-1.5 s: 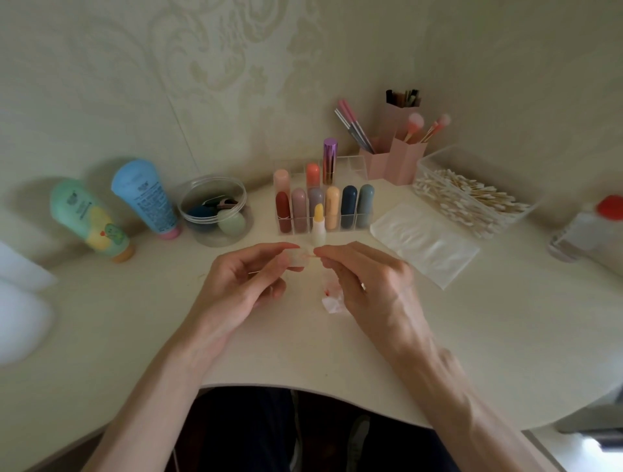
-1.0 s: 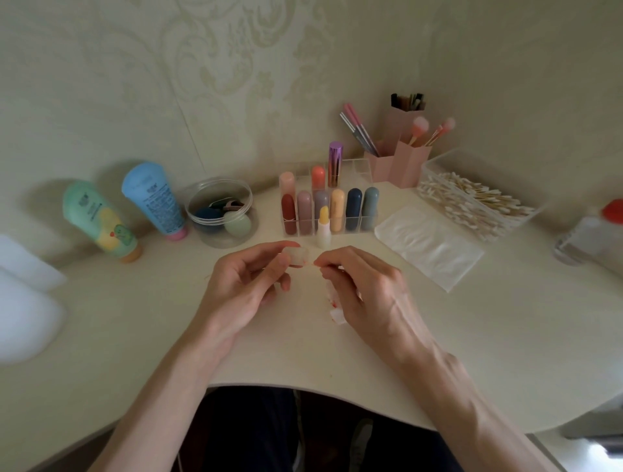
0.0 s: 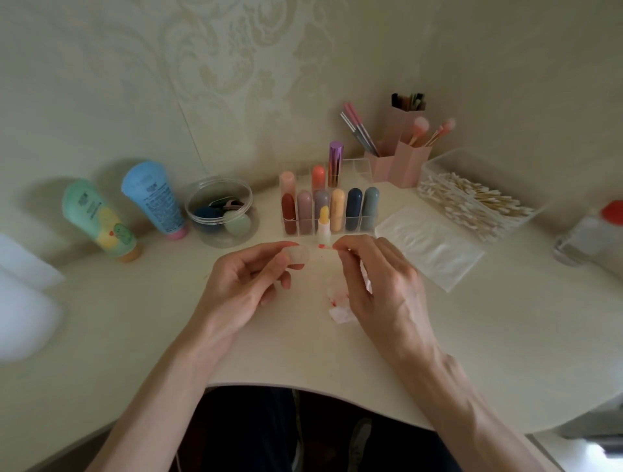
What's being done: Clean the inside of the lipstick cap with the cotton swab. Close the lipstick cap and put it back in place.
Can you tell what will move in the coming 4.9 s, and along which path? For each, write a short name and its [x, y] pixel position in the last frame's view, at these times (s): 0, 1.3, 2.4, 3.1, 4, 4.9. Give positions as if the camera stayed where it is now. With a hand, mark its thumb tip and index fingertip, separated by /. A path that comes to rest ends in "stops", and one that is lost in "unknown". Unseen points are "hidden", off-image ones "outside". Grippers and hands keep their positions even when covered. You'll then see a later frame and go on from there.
translucent white lipstick cap: [297, 255] [297, 259] [296, 257] [327, 249] [280, 243] [254, 257]
red-stained cotton swab: [337, 247] [318, 262] [319, 267] [432, 244] [430, 251] [430, 251]
white lipstick tube with yellow balm: [324, 229] [324, 229] [324, 229] [324, 229] [323, 228] [284, 235]
left hand: [285, 257]/[296, 250] [289, 259]/[298, 252] [287, 261]/[295, 250] [330, 257]/[325, 246] [293, 245]/[290, 236] [282, 237]/[289, 217]
right hand: [350, 252]/[342, 249] [329, 260]/[328, 263] [332, 263]/[329, 269] [433, 244]/[433, 243] [318, 240]/[331, 232] [297, 250]/[290, 252]

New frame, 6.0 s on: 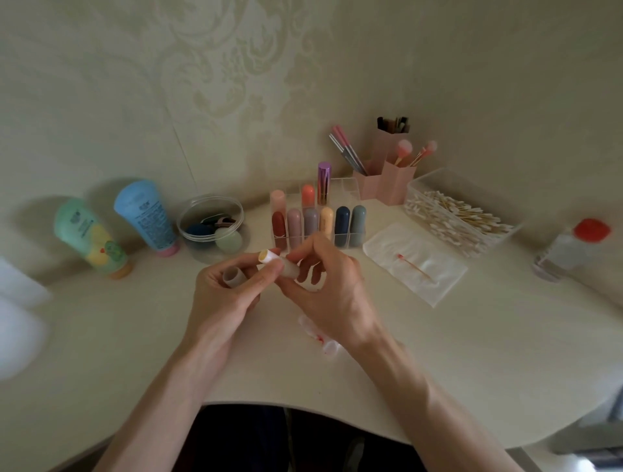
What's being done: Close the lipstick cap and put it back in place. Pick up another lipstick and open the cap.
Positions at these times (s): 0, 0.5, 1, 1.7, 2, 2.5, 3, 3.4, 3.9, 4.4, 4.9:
translucent white lipstick cap: [234, 277] [237, 273] [273, 275] [277, 269] [277, 258] [278, 168] [294, 192] [293, 194] stops
white lipstick tube with yellow balm: [278, 263] [281, 264] [290, 260] [297, 266] [297, 260] [290, 181] [295, 205] stops
coral lipstick cap: [309, 194] [309, 194] [309, 194] [309, 194] [309, 194] [309, 194] [309, 194] [309, 194] [294, 159] [287, 240] [259, 258]
pink lipstick tube with pale yellow balm: [310, 205] [310, 205] [310, 205] [310, 205] [310, 205] [310, 205] [310, 205] [310, 205] [302, 176] [305, 253] [317, 252]
left hand: [278, 259]/[278, 252] [281, 265]/[277, 255] [287, 278]/[277, 227] [287, 272]/[276, 262] [284, 261]/[283, 250] [284, 173]/[277, 155] [295, 195]/[299, 182] [300, 199]/[306, 185] [300, 162]/[297, 159] [287, 241]/[286, 227] [265, 261]/[266, 243]
right hand: [277, 272]/[293, 265] [280, 269]/[300, 261] [300, 267]/[300, 249] [304, 273]/[301, 254] [296, 270]/[296, 250] [339, 226]/[337, 222] [339, 237]/[338, 226] [340, 234]/[336, 226] [340, 236]/[338, 223] [302, 259]/[299, 245] [319, 261]/[320, 245]

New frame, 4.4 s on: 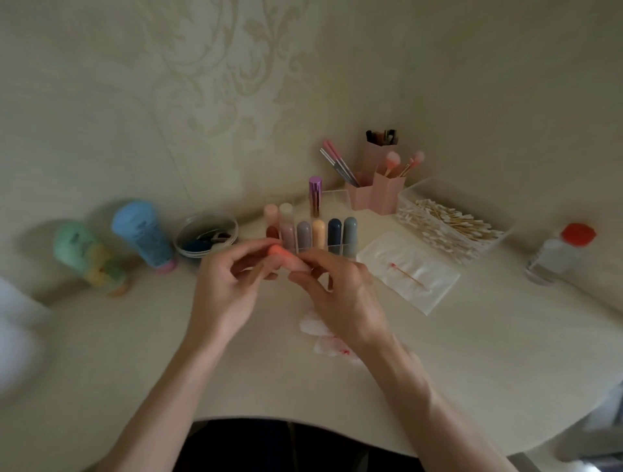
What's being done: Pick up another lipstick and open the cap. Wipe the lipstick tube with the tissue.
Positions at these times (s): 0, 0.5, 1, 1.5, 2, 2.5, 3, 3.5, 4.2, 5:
coral lipstick cap: [278, 254] [253, 272] stops
pink lipstick tube with pale yellow balm: [298, 266] [310, 264] [290, 266] [281, 268] [278, 270] [268, 265] [280, 268] [295, 265] stops
crumpled stained tissue: [330, 339] [330, 339] [330, 339] [330, 339] [330, 339] [330, 339] [326, 320] [321, 282] [320, 273] [309, 264]
left hand: [279, 255]/[278, 241] [260, 274]/[261, 257] [284, 273]/[282, 257] [267, 270]/[269, 256] [274, 272]/[280, 255] [283, 279]/[287, 267] [293, 287]/[288, 285] [293, 284]/[305, 282] [285, 279]/[300, 282] [290, 281]/[303, 284]
right hand: [295, 272]/[292, 258] [312, 273]/[313, 257] [291, 276]/[294, 261] [287, 277]/[289, 272] [300, 256]/[291, 301] [316, 256]/[326, 286] [312, 311]/[319, 304] [313, 267]/[306, 259] [325, 274]/[322, 270] [316, 270]/[313, 264]

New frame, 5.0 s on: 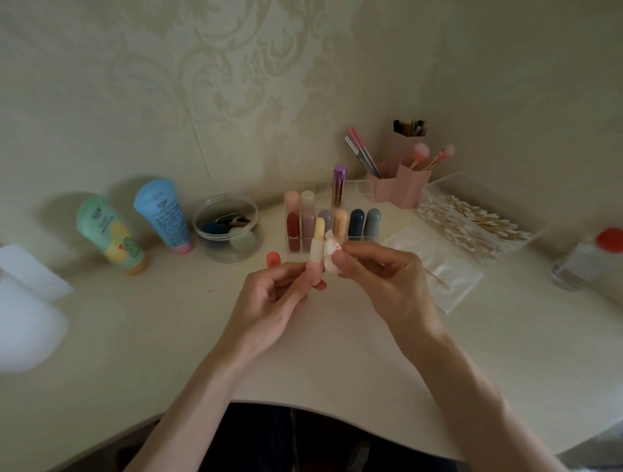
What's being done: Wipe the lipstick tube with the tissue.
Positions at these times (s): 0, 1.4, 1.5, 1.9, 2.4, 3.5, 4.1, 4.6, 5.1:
pink lipstick tube with pale yellow balm: [316, 253] [319, 257] [323, 260] [326, 267] [313, 258] [324, 261] stops
crumpled stained tissue: [333, 254] [327, 262] [329, 266] [326, 275] [320, 264] [317, 280] stops
left hand: [312, 270]/[324, 274] [314, 276]/[329, 281] [315, 278]/[331, 285] [317, 282]/[329, 301] [318, 282]/[327, 278] [326, 291]/[310, 285] [311, 280]/[321, 261] [322, 286]/[308, 280] [311, 277]/[320, 259]
right hand: [339, 261]/[335, 254] [336, 264]/[322, 261] [335, 266]/[321, 269] [324, 274]/[318, 282] [325, 267]/[313, 275] [320, 271]/[315, 270] [325, 271]/[322, 266] stops

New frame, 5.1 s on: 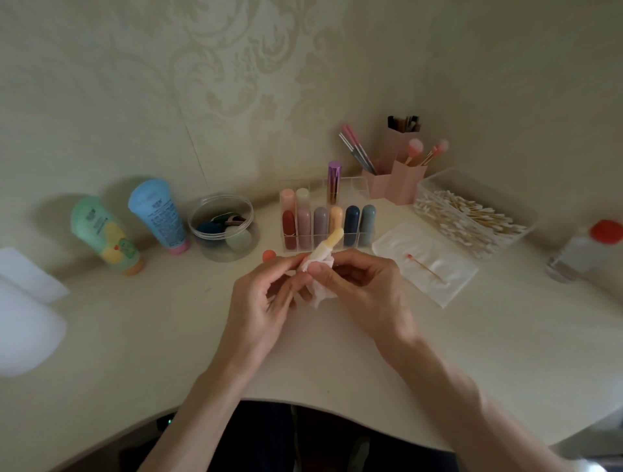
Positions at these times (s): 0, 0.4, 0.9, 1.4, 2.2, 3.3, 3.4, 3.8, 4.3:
left hand: [307, 274]/[315, 256] [318, 288]/[299, 279] [306, 273]/[316, 259] [310, 277]/[304, 260] [303, 276]/[318, 273] [313, 286]/[306, 276] [314, 282]/[310, 275] [310, 277]/[320, 276] [313, 281]/[312, 272]
right hand: [316, 268]/[315, 264] [314, 272]/[314, 271] [319, 270]/[318, 263] [318, 270]/[321, 262] [314, 275]/[311, 276] [317, 264]/[312, 269] stops

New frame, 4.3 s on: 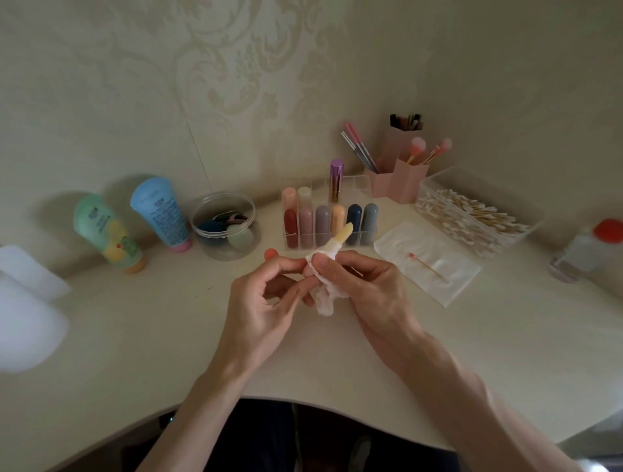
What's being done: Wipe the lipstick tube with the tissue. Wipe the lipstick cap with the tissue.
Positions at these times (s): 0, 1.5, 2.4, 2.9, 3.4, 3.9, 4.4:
pink lipstick tube with pale yellow balm: [328, 251] [308, 263] [342, 244] [341, 242] stops
crumpled stained tissue: [325, 283] [332, 280] [385, 257] [383, 256] [372, 256] [349, 275] [332, 284]
left hand: [315, 280]/[314, 271] [314, 282]/[318, 268] [348, 255]/[343, 252] [345, 253]/[341, 257] [314, 265]/[310, 254] [275, 259]/[268, 241] [273, 256]/[270, 245]
right hand: [322, 259]/[313, 266] [321, 269]/[323, 265] [378, 230]/[379, 238] [378, 230]/[376, 250] [378, 224]/[363, 251] [345, 252]/[328, 272] [327, 271]/[315, 277]

